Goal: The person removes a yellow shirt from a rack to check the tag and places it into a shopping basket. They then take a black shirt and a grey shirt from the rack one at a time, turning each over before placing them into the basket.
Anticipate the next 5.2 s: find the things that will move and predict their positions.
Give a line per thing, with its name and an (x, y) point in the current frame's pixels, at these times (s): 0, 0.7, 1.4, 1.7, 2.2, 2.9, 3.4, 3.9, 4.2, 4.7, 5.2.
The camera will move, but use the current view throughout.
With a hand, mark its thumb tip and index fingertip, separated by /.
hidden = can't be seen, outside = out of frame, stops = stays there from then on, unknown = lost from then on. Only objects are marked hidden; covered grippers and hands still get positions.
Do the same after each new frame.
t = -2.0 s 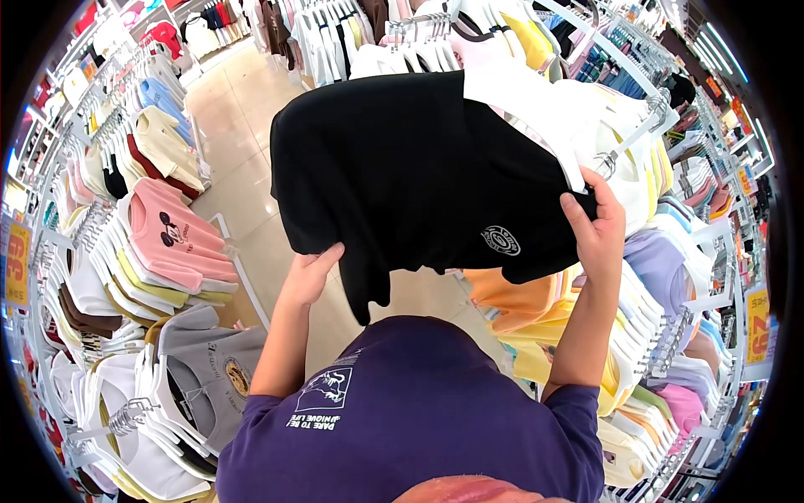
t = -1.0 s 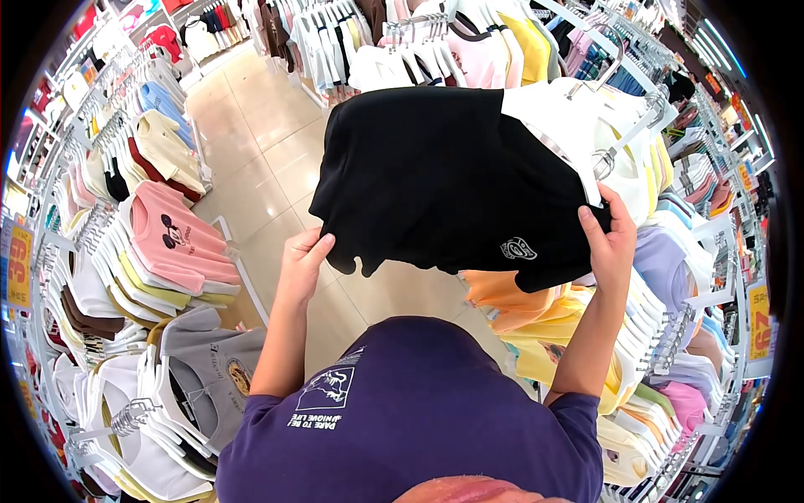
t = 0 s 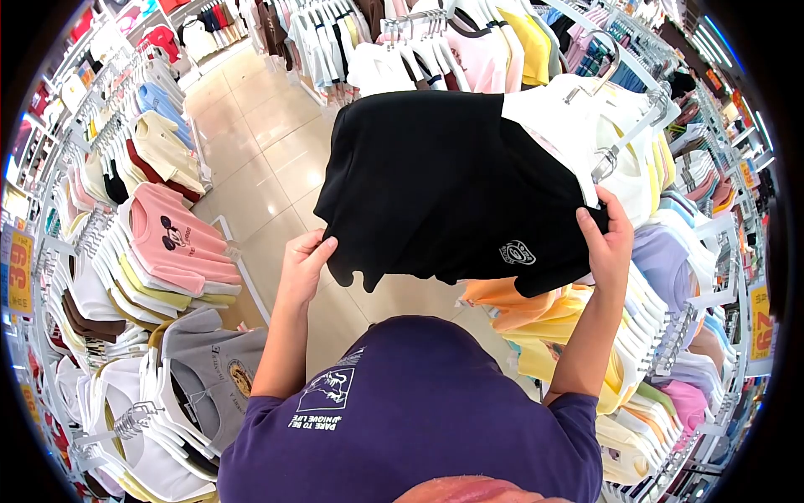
black T-shirt on a white hanger: (452, 189) (451, 193) (446, 192) (427, 184) (379, 144) (205, 230) (185, 229) (405, 243) (484, 278) (561, 375) (568, 380)
bunch of orange and pastel T-shirts on hangers: (515, 302) (515, 302) (515, 302) (515, 302) (515, 302) (515, 302) (515, 302) (515, 302) (515, 302) (541, 235) (509, 213)
left hand: (334, 240)/(342, 243) (330, 239)/(338, 239) (372, 164)/(370, 127) (334, 132)/(333, 108) (254, 95)/(247, 78) (207, 93)/(224, 75) (230, 90)/(256, 74) (367, 153)/(377, 129) (457, 225)/(471, 207) (570, 304)/(580, 292) (544, 286)/(542, 270)
right hand: (580, 211)/(588, 188) (580, 212)/(587, 191) (541, 211)/(547, 181) (542, 236)/(562, 173) (515, 241)/(514, 237) (430, 256)/(427, 242) (447, 262)/(443, 246) (519, 301)/(516, 243) (539, 318)/(547, 292) (586, 414)/(591, 396) (588, 397)/(594, 380)

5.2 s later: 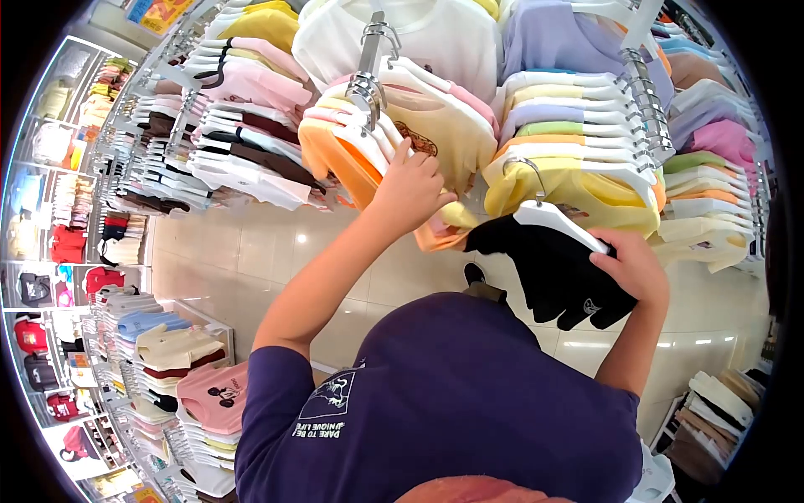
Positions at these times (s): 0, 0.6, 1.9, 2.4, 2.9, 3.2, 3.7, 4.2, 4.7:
black T-shirt on a white hanger: (553, 264) (450, 143) (361, 102) stops
bunch of orange and pastel T-shirts on hangers: (364, 170) (362, 157) (396, 177) stops
left hand: (449, 197)/(433, 184) (436, 213)/(433, 189) (376, 388)/(365, 384) (354, 338)/(348, 331) (308, 336)/(303, 335) (296, 315)/(292, 314) (276, 323)/(273, 322) (246, 331)/(246, 330) (247, 330)/(250, 331)
right hand: (596, 259)/(589, 234) (480, 141)/(479, 116) (434, 97)/(441, 80) (255, 167)/(251, 161) (235, 153)/(231, 142) (228, 159)/(218, 143) (223, 148)/(217, 136) (146, 189)/(145, 189) (139, 194)/(138, 191)

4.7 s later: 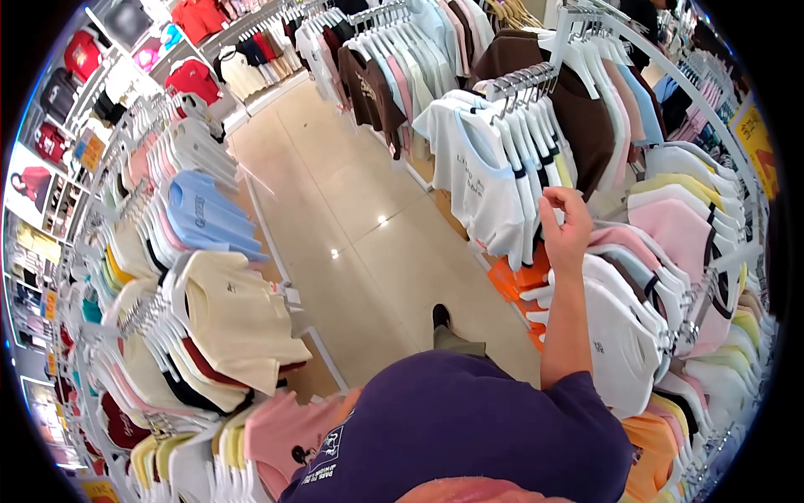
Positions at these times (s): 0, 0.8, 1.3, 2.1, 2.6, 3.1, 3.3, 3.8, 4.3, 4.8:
grey T-shirt with light blue collar on a hanger: (475, 176) (475, 176) (475, 176) (475, 176) (476, 178) (476, 187) (474, 181) (435, 160) (431, 138) (431, 119)
left hand: (377, 393)/(370, 385) (363, 296)/(356, 291) (323, 258)/(320, 253) (310, 261)/(311, 256) (315, 249)/(317, 243) (327, 229)/(331, 222) (347, 215)/(351, 208) (357, 107)/(366, 86) (345, 88)/(354, 80) (303, 82)/(313, 78)
right hand: (546, 200)/(550, 193) (506, 134)/(508, 129) (491, 133)/(502, 134) (478, 134)/(499, 134) (497, 190)/(514, 182) (508, 193)/(520, 186) (510, 189)/(520, 183) (477, 147)/(484, 136) (487, 118)/(502, 106) (492, 102)/(507, 91)

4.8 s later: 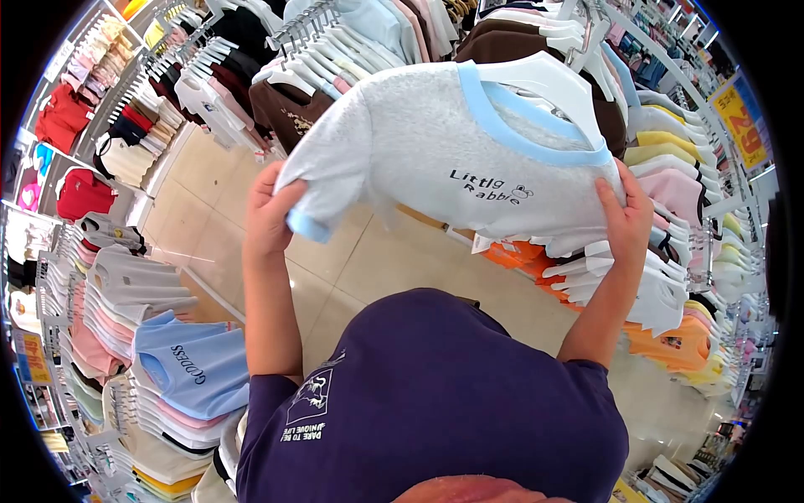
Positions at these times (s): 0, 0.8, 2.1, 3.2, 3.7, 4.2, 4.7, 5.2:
grey T-shirt with light blue collar on a hanger: (471, 170) (496, 142) (448, 180) (415, 207) (376, 198) (336, 187) (336, 194) (334, 196)
left hand: (291, 181)/(297, 165) (365, 209)/(374, 197) (360, 158)/(344, 111) (350, 173)/(344, 147) (272, 169)/(266, 149) (232, 179)/(224, 166) (224, 194)/(215, 180) (225, 192)/(215, 178)
right hand: (602, 180)/(606, 158) (633, 149)/(643, 137) (553, 175)/(559, 144) (492, 186)/(484, 154) (473, 228)/(459, 204) (413, 240)/(411, 224) (389, 213)/(397, 218) (378, 193)/(377, 203)

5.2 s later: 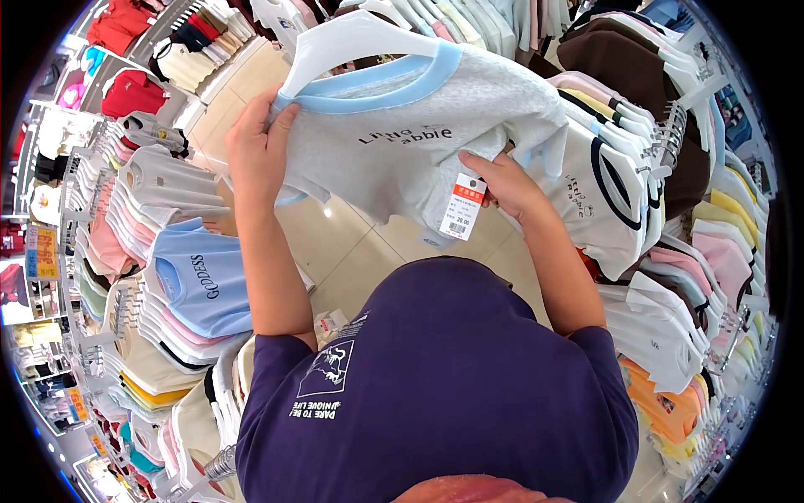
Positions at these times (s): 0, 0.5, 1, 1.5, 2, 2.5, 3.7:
grey T-shirt with light blue collar on a hanger: (408, 141) (388, 127) (411, 137) (429, 147) (470, 198) (438, 161) (579, 243)
left hand: (294, 106)/(285, 89) (245, 108)/(232, 89) (254, 109)/(242, 86) (263, 121)/(248, 101) (295, 147)/(285, 129) (278, 121)/(267, 94) (559, 190)/(570, 171)
right hand: (464, 153)/(457, 163) (448, 207)/(446, 185) (445, 224)/(441, 221) (511, 157)/(512, 146) (553, 121)/(560, 116) (516, 184)/(515, 163) (625, 287)/(629, 265)

